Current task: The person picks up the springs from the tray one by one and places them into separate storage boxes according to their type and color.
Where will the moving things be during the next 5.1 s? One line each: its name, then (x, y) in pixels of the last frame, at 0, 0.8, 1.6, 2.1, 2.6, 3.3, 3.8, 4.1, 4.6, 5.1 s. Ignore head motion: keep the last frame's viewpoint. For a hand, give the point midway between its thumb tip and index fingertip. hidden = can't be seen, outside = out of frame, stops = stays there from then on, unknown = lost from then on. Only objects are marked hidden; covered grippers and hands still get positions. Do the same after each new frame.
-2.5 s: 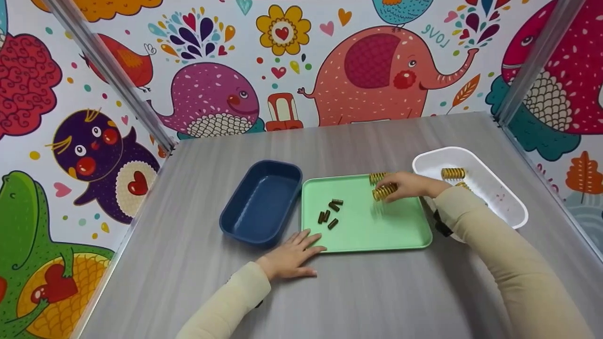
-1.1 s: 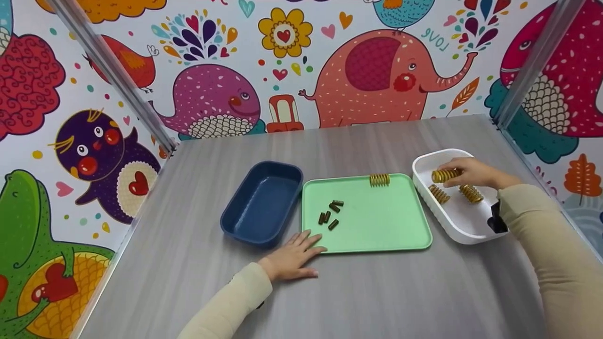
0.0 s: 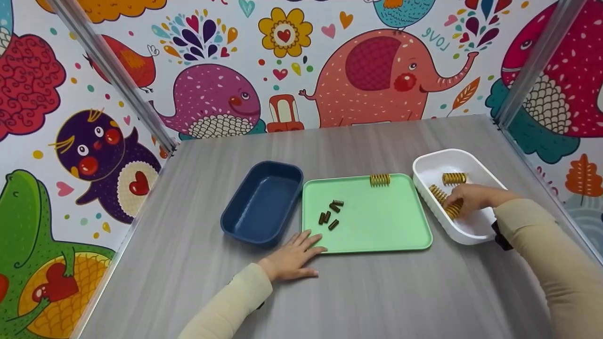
large yellow coil spring: (380, 179) (380, 179) (380, 179) (380, 179) (378, 180) (380, 192) (381, 195) (383, 195) (383, 195) (393, 182)
right hand: (453, 221) (452, 215) (425, 181) (384, 181) (376, 187) (374, 197) (376, 202) (378, 203) (379, 204) (390, 191)

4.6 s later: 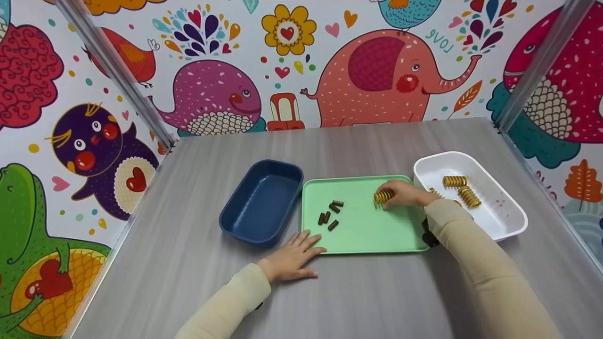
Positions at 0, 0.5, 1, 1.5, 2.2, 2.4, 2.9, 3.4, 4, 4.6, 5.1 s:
large yellow coil spring: (383, 196) (395, 183) (422, 175) (447, 178) (467, 214) (468, 218) (462, 219) stops
right hand: (379, 205) (390, 192) (416, 183) (440, 187) (465, 222) (465, 228) (462, 231) (461, 225) (456, 210) (421, 209) (395, 229)

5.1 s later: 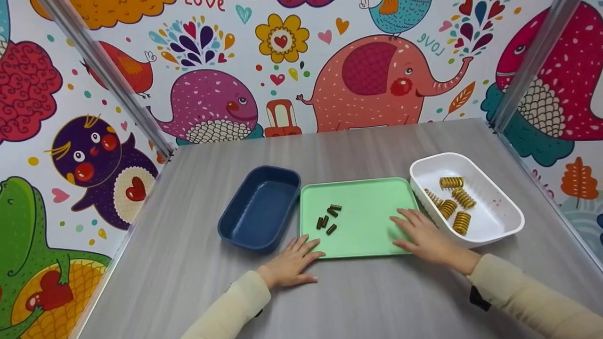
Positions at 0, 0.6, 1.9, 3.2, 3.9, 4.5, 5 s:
small dark brown spring: (331, 229) (331, 229) (331, 229) (333, 232) (334, 221) (319, 192) (291, 173)

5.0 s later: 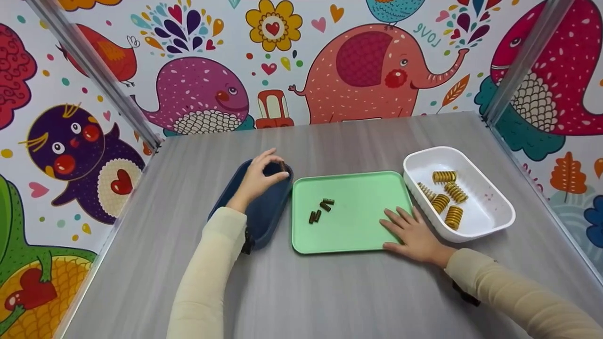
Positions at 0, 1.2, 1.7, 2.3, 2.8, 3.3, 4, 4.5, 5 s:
small dark brown spring: (283, 167) (258, 195) (258, 208) (262, 211) hidden hidden hidden hidden hidden
left hand: (285, 173) (260, 202) (259, 216) (256, 214) (258, 199) (285, 190) (319, 215) (320, 222) (321, 222)

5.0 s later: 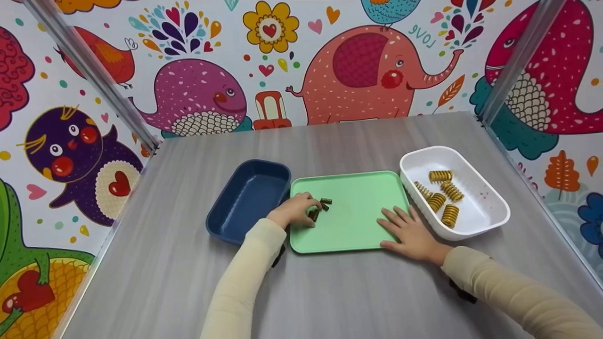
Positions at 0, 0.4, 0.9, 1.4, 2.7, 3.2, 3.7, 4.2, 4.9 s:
small dark brown spring: (316, 215) (316, 215) (315, 215) (312, 207) (272, 188) (264, 199) (258, 213) stops
left hand: (318, 221) (318, 223) (318, 223) (315, 215) (275, 195) (265, 207) (258, 221) stops

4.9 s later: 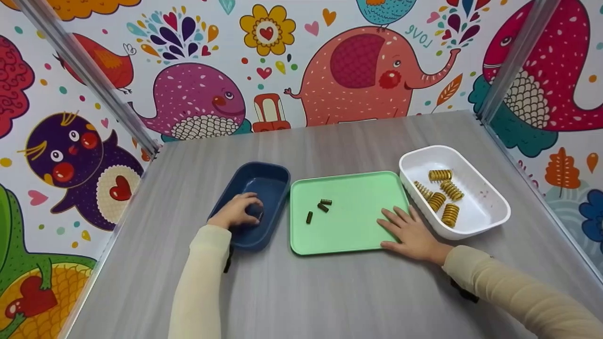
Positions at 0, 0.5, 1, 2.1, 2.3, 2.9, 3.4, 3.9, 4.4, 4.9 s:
small dark brown spring: (309, 218) (309, 218) (309, 218) (309, 218) (309, 218) (309, 218) (309, 217) (314, 217) (322, 221) (323, 220)
left hand: (259, 220) (262, 209) (282, 202) (318, 223) (316, 224) (312, 224) (312, 225) (316, 225) (324, 229) (324, 228)

